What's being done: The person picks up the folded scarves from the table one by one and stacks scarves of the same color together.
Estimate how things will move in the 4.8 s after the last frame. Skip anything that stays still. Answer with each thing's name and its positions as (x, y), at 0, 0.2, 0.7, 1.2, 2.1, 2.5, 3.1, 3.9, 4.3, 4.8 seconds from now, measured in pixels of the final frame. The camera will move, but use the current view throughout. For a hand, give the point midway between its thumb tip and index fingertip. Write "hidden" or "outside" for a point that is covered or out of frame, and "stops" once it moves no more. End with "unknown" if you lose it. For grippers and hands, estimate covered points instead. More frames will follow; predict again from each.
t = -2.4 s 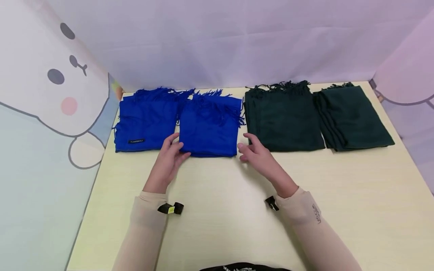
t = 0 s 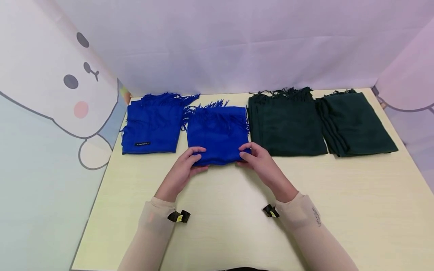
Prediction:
left hand: (202, 153) (202, 155) (192, 151) (159, 146) (113, 147) (119, 140) (130, 137) (126, 138) (127, 141) (133, 140)
right hand: (241, 152) (242, 155) (251, 151) (232, 155) (179, 144) (167, 142) (168, 144) (164, 133) (166, 129) (168, 130)

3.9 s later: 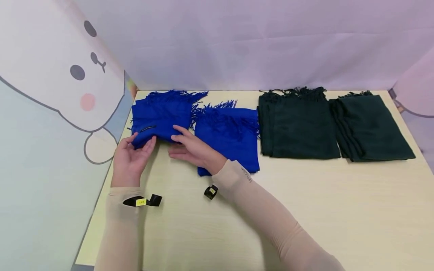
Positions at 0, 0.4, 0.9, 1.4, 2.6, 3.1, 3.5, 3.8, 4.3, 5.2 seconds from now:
blue fringed scarf with black label: (162, 118) (164, 120) (167, 122) (155, 125) (177, 110) (208, 97) (224, 89) (224, 78) (223, 92) (225, 121)
left hand: (133, 133) (134, 137) (140, 136) (128, 129) (144, 108) (180, 95) (198, 87) (195, 79) (197, 93) (195, 125)
right hand: (172, 130) (174, 126) (176, 127) (174, 118) (202, 105) (235, 93) (250, 86) (252, 79) (248, 93) (251, 127)

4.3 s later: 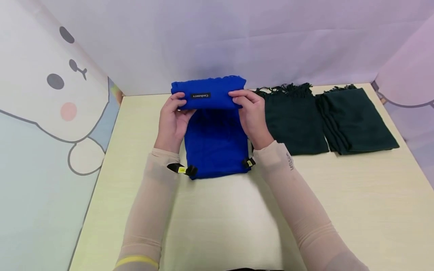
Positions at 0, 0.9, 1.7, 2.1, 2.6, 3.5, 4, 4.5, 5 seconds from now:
blue fringed scarf with black label: (208, 94) (211, 123) (213, 135) (214, 138) stops
left hand: (182, 96) (182, 129) (188, 159) (191, 167) (193, 172) (186, 165) (197, 155) (229, 156) (257, 148)
right hand: (233, 94) (238, 127) (238, 156) (240, 162) (240, 166) (235, 168) (254, 156) (276, 153) (330, 144)

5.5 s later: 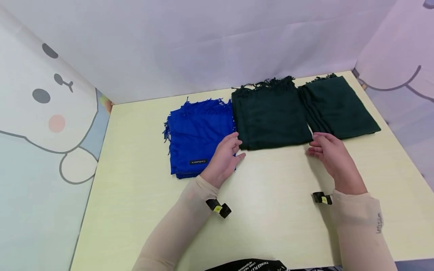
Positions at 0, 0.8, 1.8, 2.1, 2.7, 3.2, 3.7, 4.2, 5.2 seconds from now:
dark green fringed scarf: (270, 116) (270, 115) (269, 115) (269, 113) (269, 112) (271, 121) (272, 126) (273, 130) (277, 129)
left hand: (240, 137) (253, 132) (248, 135) (252, 147) (256, 141) (259, 149) (258, 155) (260, 162) (284, 168)
right hand: (318, 134) (316, 134) (304, 122) (307, 116) (308, 123) (311, 134) (312, 141) (315, 143) unknown

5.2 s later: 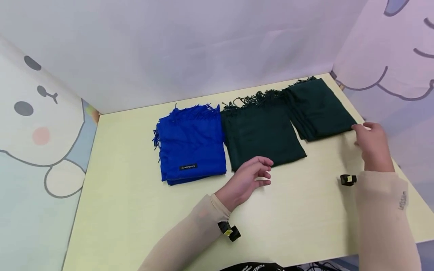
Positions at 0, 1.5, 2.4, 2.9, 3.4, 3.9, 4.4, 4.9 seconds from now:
dark green folded scarf: (320, 109) (321, 113) (328, 120) (340, 122) (342, 120) (336, 118) (310, 111) (278, 103)
left hand: (272, 167) (307, 142) (320, 136) (326, 136) (311, 126) (307, 118) (284, 110) (258, 101)

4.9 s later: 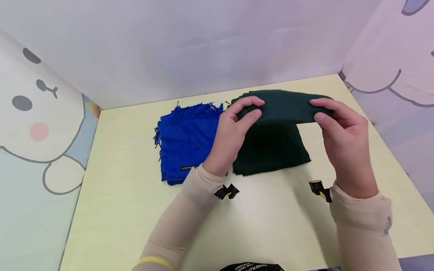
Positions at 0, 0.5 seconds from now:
dark green folded scarf: (284, 107) (273, 93)
left hand: (263, 104) (255, 92)
right hand: (320, 107) (305, 92)

